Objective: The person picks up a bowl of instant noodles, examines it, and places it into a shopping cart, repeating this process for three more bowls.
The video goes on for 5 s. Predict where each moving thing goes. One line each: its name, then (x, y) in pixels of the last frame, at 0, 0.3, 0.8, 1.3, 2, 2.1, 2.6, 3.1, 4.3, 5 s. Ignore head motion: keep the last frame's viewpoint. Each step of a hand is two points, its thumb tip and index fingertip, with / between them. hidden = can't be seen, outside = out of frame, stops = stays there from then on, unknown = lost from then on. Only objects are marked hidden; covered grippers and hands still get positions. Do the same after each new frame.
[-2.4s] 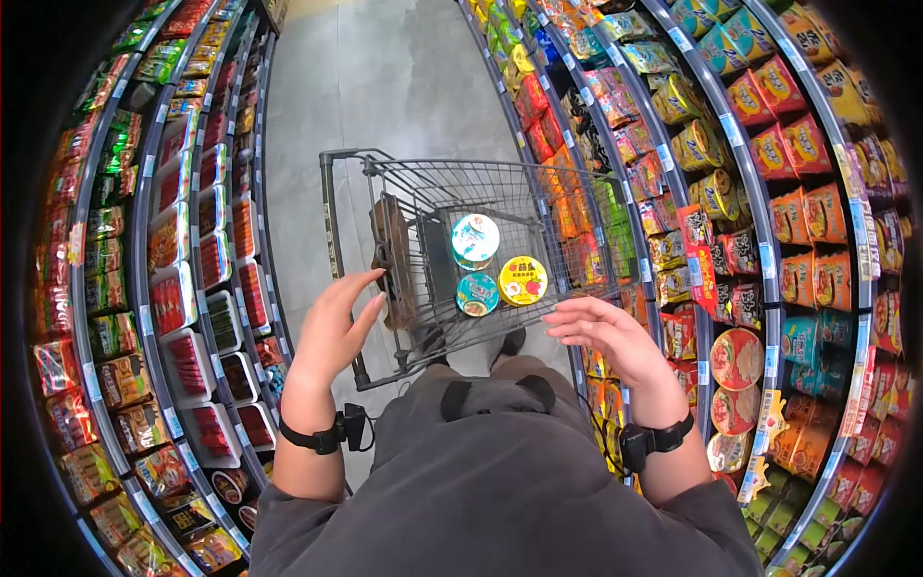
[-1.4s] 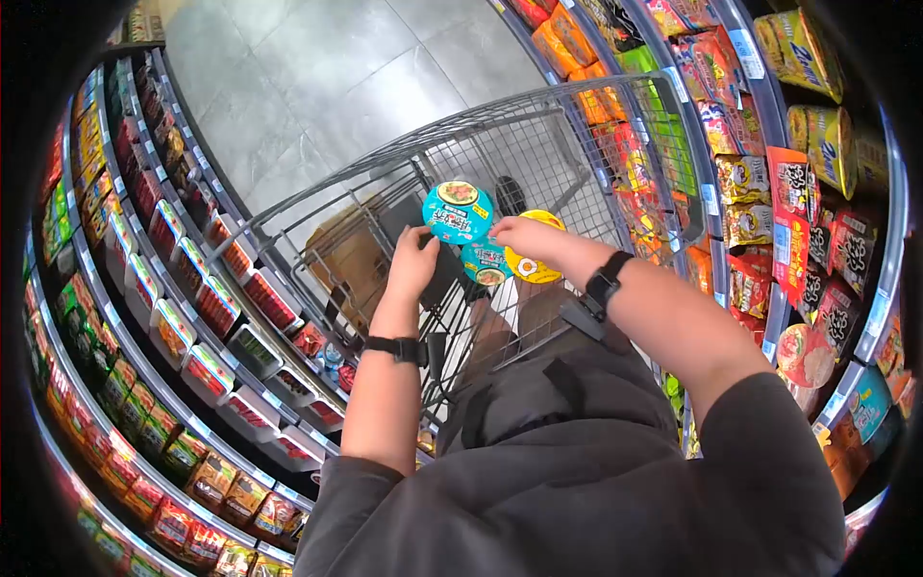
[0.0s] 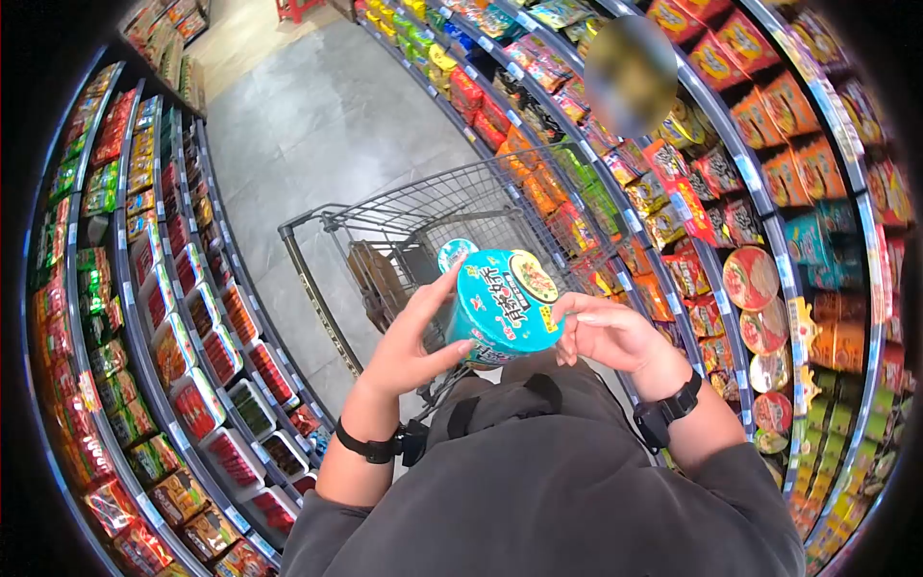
teal instant noodle bowl: (505, 303) (550, 317) (693, 354) (773, 350) (812, 328) (818, 318) (829, 296) (819, 295) (820, 283) (820, 283)
left hand: (470, 350)/(459, 268) (512, 373)/(514, 270) (657, 403)/(686, 287) (786, 397)/(797, 306) (817, 369)/(830, 319) (821, 359)/(836, 314) (830, 303)/(849, 276) (825, 302)/(840, 282) (804, 328)/(813, 325) (780, 332)/(795, 323)
right hand: (586, 314)/(558, 316) (632, 346)/(600, 343) (739, 414)/(716, 398) (783, 442)/(784, 410) (817, 404)/(823, 364) (825, 395)/(831, 357) (840, 358)/(842, 329) (832, 344)/(839, 320) (794, 445)/(793, 429) (789, 408)/(785, 396)

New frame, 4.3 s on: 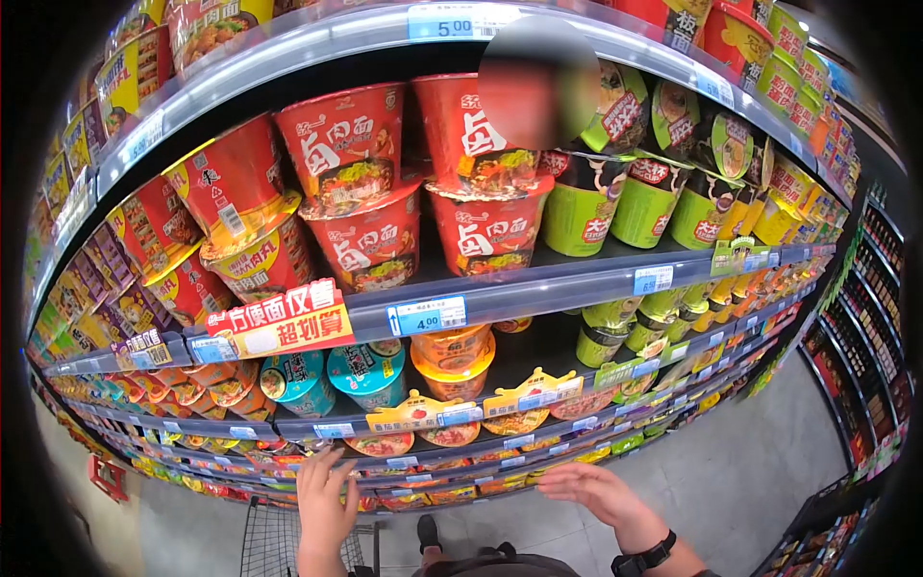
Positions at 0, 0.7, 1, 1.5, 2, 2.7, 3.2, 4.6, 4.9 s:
left hand: (352, 482)/(352, 465) outside/(270, 572) outside unknown
right hand: (571, 480)/(549, 471) (456, 534)/(438, 531) outside outside outside outside outside outside outside

